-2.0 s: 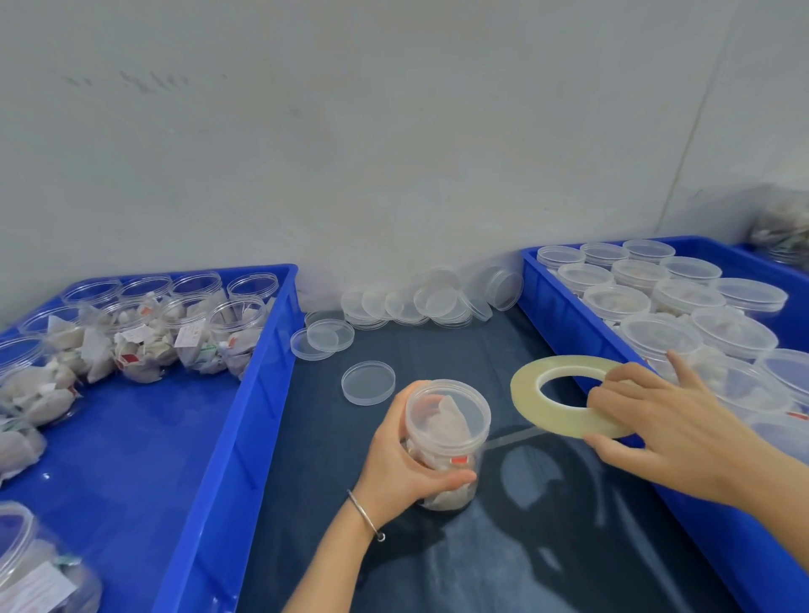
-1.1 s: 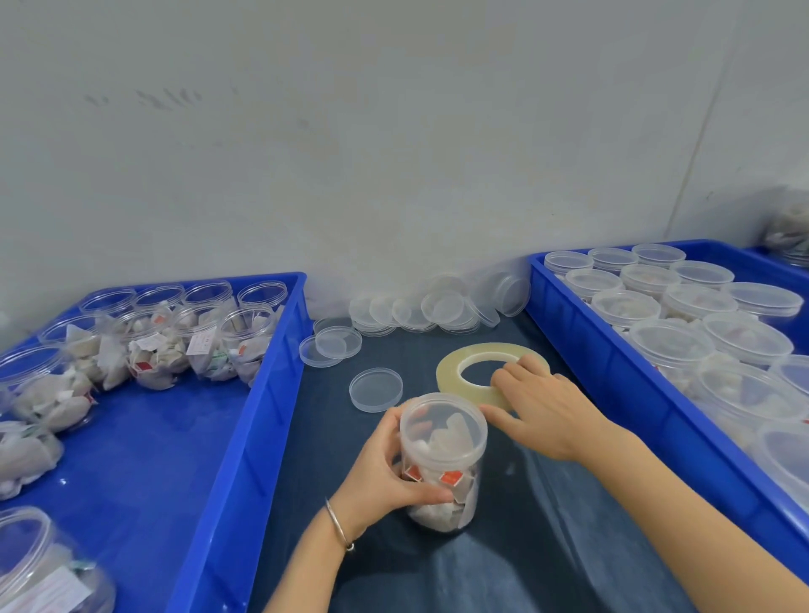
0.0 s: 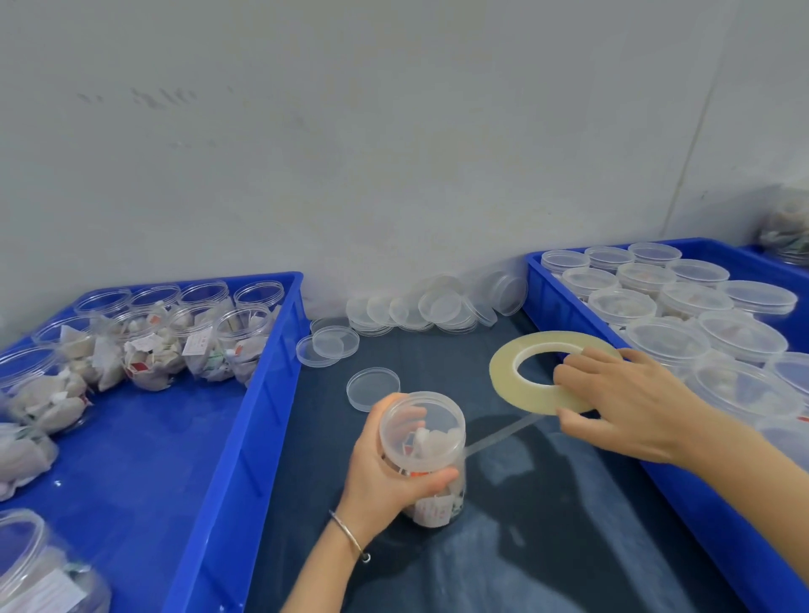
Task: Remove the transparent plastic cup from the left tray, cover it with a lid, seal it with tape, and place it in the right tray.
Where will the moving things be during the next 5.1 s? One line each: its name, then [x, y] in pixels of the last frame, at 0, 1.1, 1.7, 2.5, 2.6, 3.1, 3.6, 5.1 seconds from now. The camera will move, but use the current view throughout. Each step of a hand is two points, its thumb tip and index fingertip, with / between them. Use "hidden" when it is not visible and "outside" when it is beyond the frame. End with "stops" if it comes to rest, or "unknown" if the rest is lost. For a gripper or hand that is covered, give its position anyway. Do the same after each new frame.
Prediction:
roll of clear yellowish tape: [554, 373] [473, 374] [484, 381] [488, 383] [488, 383] [489, 383] [490, 384] [527, 381]
clear plastic cup of sachets: [426, 458] [431, 459] [425, 459] hidden hidden hidden hidden [433, 417]
left hand: [454, 480]/[420, 415] [437, 475]/[437, 410] [448, 425]/[454, 391] [460, 423]/[447, 408] [460, 423]/[447, 408] [458, 422]/[447, 407] [461, 421]/[451, 408] [445, 368]/[446, 366]
right hand: [560, 405]/[576, 401] [460, 391]/[483, 396] [469, 399]/[491, 404] [467, 400]/[495, 410] [467, 400]/[495, 410] [466, 399]/[493, 410] [467, 399]/[492, 410] [480, 378]/[502, 409]

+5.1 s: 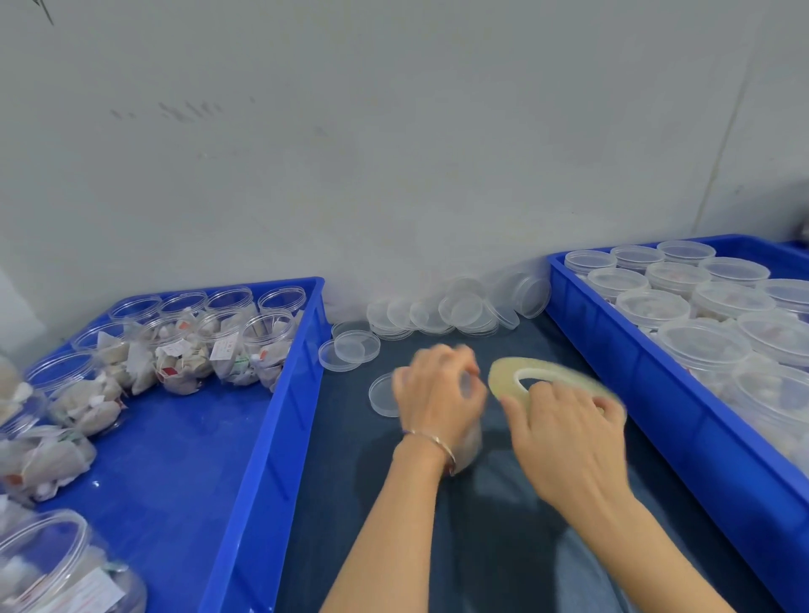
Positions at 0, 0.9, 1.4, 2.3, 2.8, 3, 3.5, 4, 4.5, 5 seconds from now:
roll of clear yellowish tape: [554, 387] [512, 440] stops
clear plastic cup of sachets: [458, 423] [466, 388] outside outside outside outside outside stops
clear plastic cup of sachets: outside outside outside outside outside outside outside [801, 410] [782, 373] [737, 325]
left hand: [468, 373]/[469, 371] [490, 399]/[470, 344] outside/[774, 286] [773, 416]/[743, 324] unknown
right hand: [506, 384]/[529, 415] [505, 440]/[509, 370] [726, 404]/outside [794, 363]/outside [766, 415]/[796, 337] [767, 402]/[807, 328] outside [765, 404]/outside [755, 372]/[786, 333] [773, 336]/[777, 294]

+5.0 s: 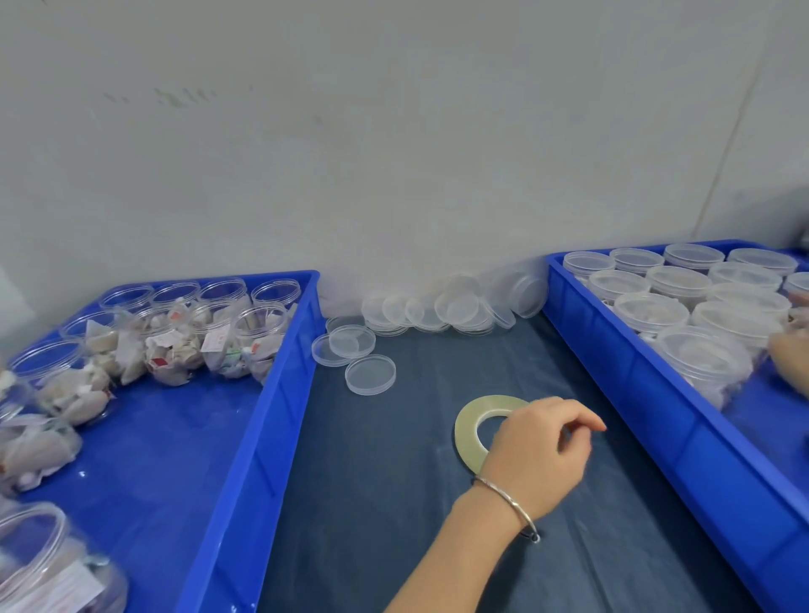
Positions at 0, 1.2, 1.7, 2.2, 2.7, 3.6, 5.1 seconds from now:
clear plastic cup of sachets: [53, 566] [14, 598] [105, 469] [443, 471] [446, 474] [434, 491] [459, 503]
round translucent plastic lid: [370, 374] [370, 374] [370, 374] [370, 374] [370, 374] [471, 388] [453, 448]
left hand: [579, 424]/[598, 427] [96, 510]/[68, 530] [191, 420]/[179, 436] [501, 410]/[484, 421] [386, 404]/[374, 380] [448, 466]/[390, 373] [477, 478]/[476, 454]
right hand: [769, 343]/[776, 301] [152, 489]/[152, 434] [114, 529]/[182, 366] [415, 491]/[441, 433] [427, 511]/[456, 425] [426, 407]/[431, 336] [416, 492]/[401, 472]

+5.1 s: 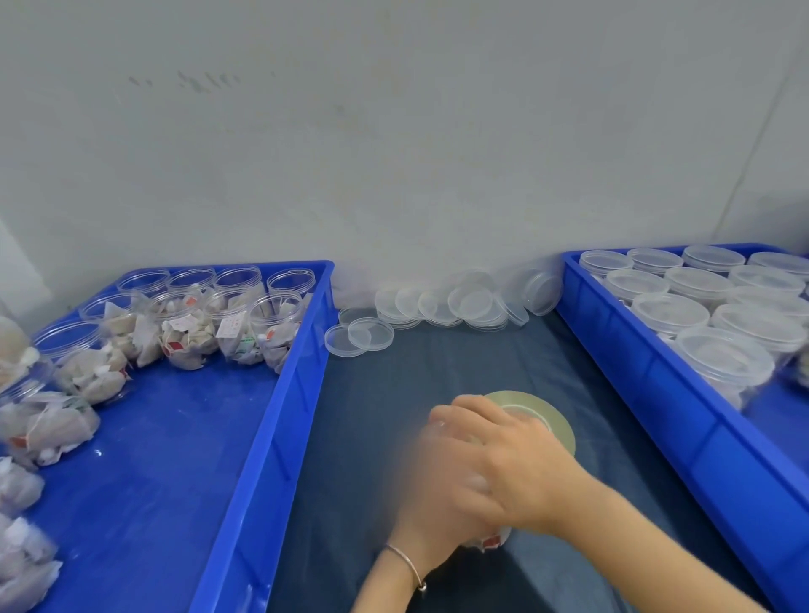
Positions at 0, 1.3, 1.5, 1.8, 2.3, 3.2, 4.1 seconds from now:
roll of clear yellowish tape: [521, 435] [562, 435] [567, 439] [565, 448] [566, 449] [585, 433] [579, 419]
clear plastic cup of sachets: [478, 493] [453, 436] stops
round translucent plastic lid: [470, 440] [454, 403] stops
left hand: [493, 470]/[492, 447] [540, 418]/[524, 361] [529, 413]/[524, 368] [513, 406]/[519, 385] [484, 396]/[494, 411] [418, 454]/[423, 464] [413, 442]/[416, 448]
right hand: [434, 481]/[418, 461] [551, 472]/[562, 465] [552, 465]/[571, 474] [552, 504]/[569, 480] [544, 502]/[563, 487] [521, 448]/[503, 392] [517, 437]/[490, 410]

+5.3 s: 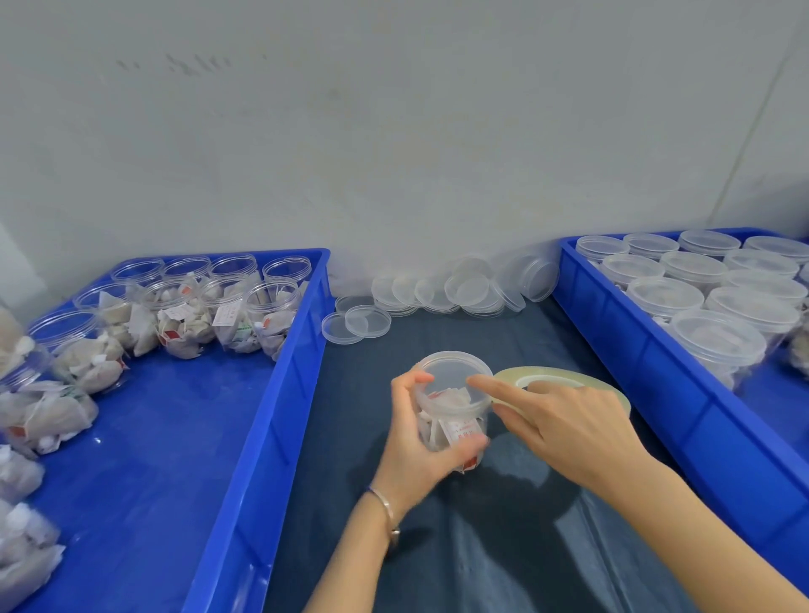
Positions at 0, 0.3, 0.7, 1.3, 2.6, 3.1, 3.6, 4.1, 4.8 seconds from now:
roll of clear yellowish tape: [560, 396] [553, 387] [582, 363] [505, 345] [597, 363] [544, 360] [526, 367] [544, 363] [515, 367]
clear plastic cup of sachets: [453, 415] [452, 414] [465, 417] [461, 429] [453, 425] [475, 452] [467, 439] [470, 435] [453, 430]
round translucent plastic lid: [451, 382] [449, 382] [465, 384] [457, 394] [449, 394] [472, 420] [464, 406] [465, 402] [450, 396]
left hand: [482, 437]/[440, 381] [487, 434]/[435, 379] [485, 445]/[444, 365] [469, 467]/[442, 381] [475, 456]/[437, 382] [478, 491]/[468, 403] [451, 466]/[441, 381] [498, 438]/[446, 367] [455, 441]/[443, 361]
right hand: [490, 402]/[461, 363] [530, 415]/[534, 384] [578, 388]/[600, 399] [490, 368]/[515, 373] [607, 402]/[612, 396] [529, 385]/[555, 383] [506, 383]/[530, 392] [533, 383]/[539, 385] [490, 381]/[496, 372]

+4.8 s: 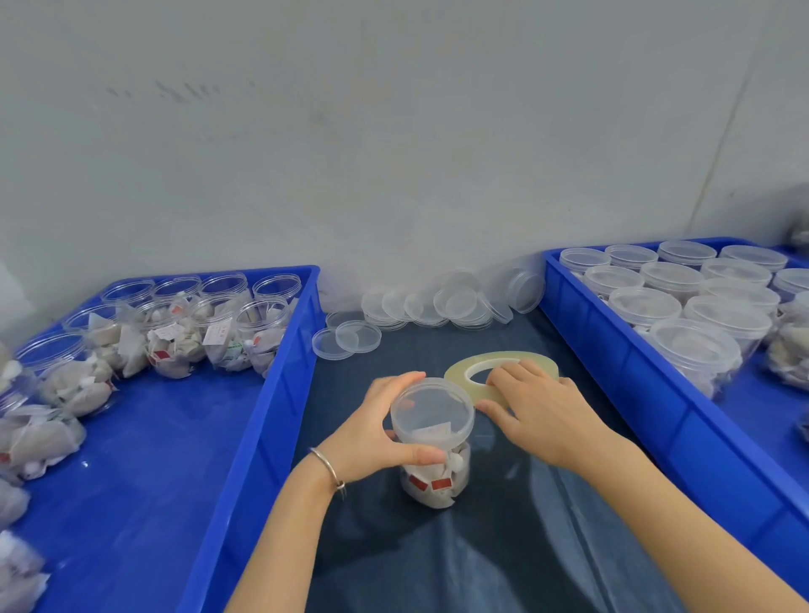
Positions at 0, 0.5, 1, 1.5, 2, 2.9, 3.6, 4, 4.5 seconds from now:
roll of clear yellowish tape: [501, 379] [510, 379] [509, 377] [537, 380] [539, 370] [499, 413] stops
clear plastic cup of sachets: [434, 444] [433, 440] [433, 438] [443, 421] [417, 376] [656, 300] [772, 388] [775, 369] hidden
round translucent plastic lid: [432, 411] [429, 400] [424, 379] [420, 361] [417, 343] [651, 288] [783, 359] [786, 337] hidden
left hand: [442, 455]/[429, 375] [487, 400]/[469, 381] [471, 399]/[463, 383] [474, 383]/[473, 372] [441, 347]/[440, 339] [682, 332]/[685, 255] unknown
right hand: [475, 394]/[482, 385] [485, 395]/[492, 389] [478, 394]/[492, 395] [490, 381]/[506, 387] [495, 391]/[508, 401] [650, 323]/[711, 261] [724, 384]/[789, 378] [740, 369]/[770, 366] [387, 370]/[376, 336]

